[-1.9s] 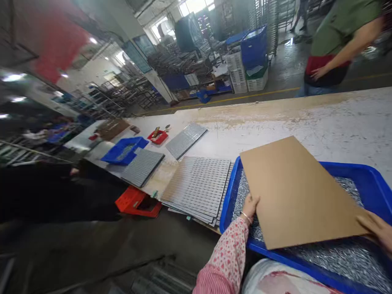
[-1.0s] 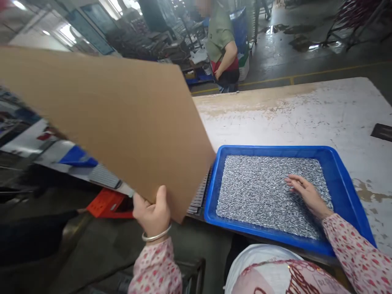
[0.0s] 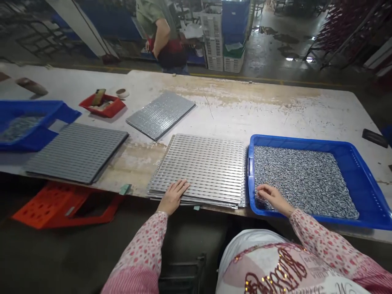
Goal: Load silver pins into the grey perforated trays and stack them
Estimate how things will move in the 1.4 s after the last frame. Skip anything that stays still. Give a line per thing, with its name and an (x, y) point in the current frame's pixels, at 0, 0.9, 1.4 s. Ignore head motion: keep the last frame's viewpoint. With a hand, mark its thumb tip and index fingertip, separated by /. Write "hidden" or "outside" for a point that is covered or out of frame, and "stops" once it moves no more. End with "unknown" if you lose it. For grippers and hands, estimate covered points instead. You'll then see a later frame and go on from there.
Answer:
grey perforated tray with brown backing: (202, 167) (232, 227) (232, 227)
left hand: (176, 196)/(189, 184) outside unknown
right hand: (259, 191)/(257, 191) outside unknown

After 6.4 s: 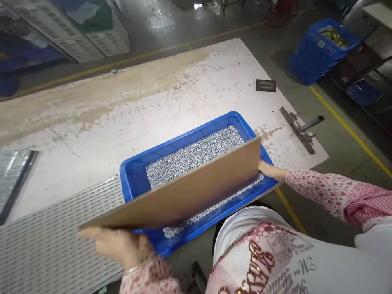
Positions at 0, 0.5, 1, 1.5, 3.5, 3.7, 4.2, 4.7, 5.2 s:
grey perforated tray with brown backing: (187, 194) (204, 171) (194, 170) (195, 174) (188, 185) (169, 193) (53, 264) (64, 259) (74, 254)
left hand: (79, 235)/(110, 211) (183, 165)/(167, 160) (229, 162)/(221, 151) (192, 176)/(177, 170) (96, 267)/(127, 241) (101, 274)/(113, 254) outside unknown
right hand: (250, 164)/(246, 166) (239, 158)/(237, 158) (236, 162)/(232, 162) (232, 174)/(228, 174) (221, 143)/(215, 144) (205, 154)/(198, 154) (140, 222)/(130, 221) (171, 230)/(168, 230) (169, 238)/(168, 236)

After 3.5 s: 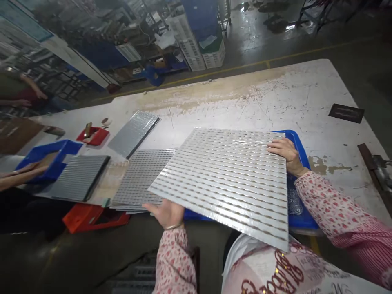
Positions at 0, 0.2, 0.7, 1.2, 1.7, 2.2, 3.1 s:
grey perforated tray with brown backing: (230, 176) (215, 174) (147, 181) (151, 181) (154, 181) stops
left hand: (172, 192)/(185, 189) (171, 198)/(177, 192) (120, 210)/(118, 212) unknown
right hand: (274, 153)/(266, 152) (255, 156)/(249, 154) (194, 183)/(189, 179) (205, 202)/(203, 200) (202, 206)/(201, 205) (203, 251)/(204, 243) outside

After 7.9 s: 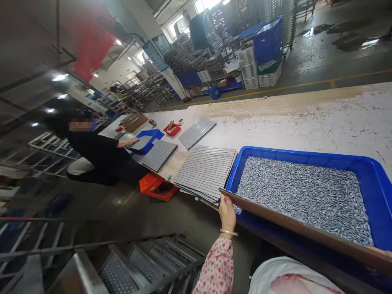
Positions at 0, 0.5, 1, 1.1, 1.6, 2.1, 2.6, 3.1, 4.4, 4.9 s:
grey perforated tray with brown backing: (300, 229) (299, 199) (294, 199) (294, 201) (281, 195) (286, 197) (294, 187) (294, 191) (291, 180) (237, 178)
left hand: (226, 194)/(229, 192) (252, 171)/(247, 166) (286, 176)/(279, 162) (300, 180)/(296, 165) (305, 188)/(302, 174) (248, 183)/(242, 177) (246, 182)/(243, 182) (245, 180)/(243, 180) (249, 181)/(247, 181) unknown

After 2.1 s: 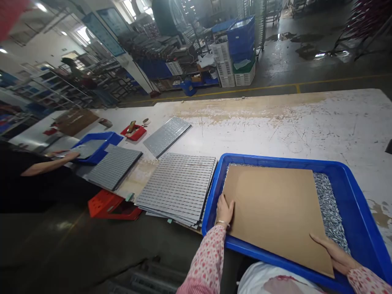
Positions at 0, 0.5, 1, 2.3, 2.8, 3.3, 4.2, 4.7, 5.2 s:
grey perforated tray with brown backing: (273, 211) (279, 200) (281, 204) (276, 192) (212, 212) (190, 194) (176, 186) (182, 187) (182, 187)
left hand: (232, 201)/(225, 193) (230, 202)/(226, 200) (228, 199)/(226, 198) (234, 202)/(231, 200) unknown
right hand: (310, 235)/(301, 228) (334, 234)/(326, 222) (324, 230)/(319, 224) (338, 230)/(330, 220) (323, 229)/(308, 220) (228, 192)/(223, 184) (188, 209)/(190, 195) (181, 204)/(183, 193) (182, 207)/(182, 195)

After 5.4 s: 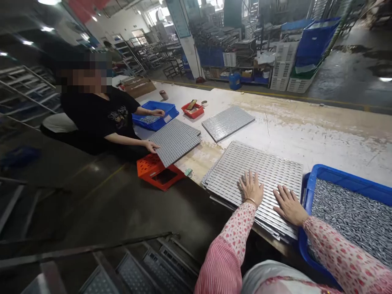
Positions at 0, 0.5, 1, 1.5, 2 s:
left hand: (263, 185)/(256, 173) (265, 195)/(262, 183) outside outside outside
right hand: (274, 204)/(273, 190) (275, 204)/(274, 189) (297, 256)/(289, 244) outside unknown

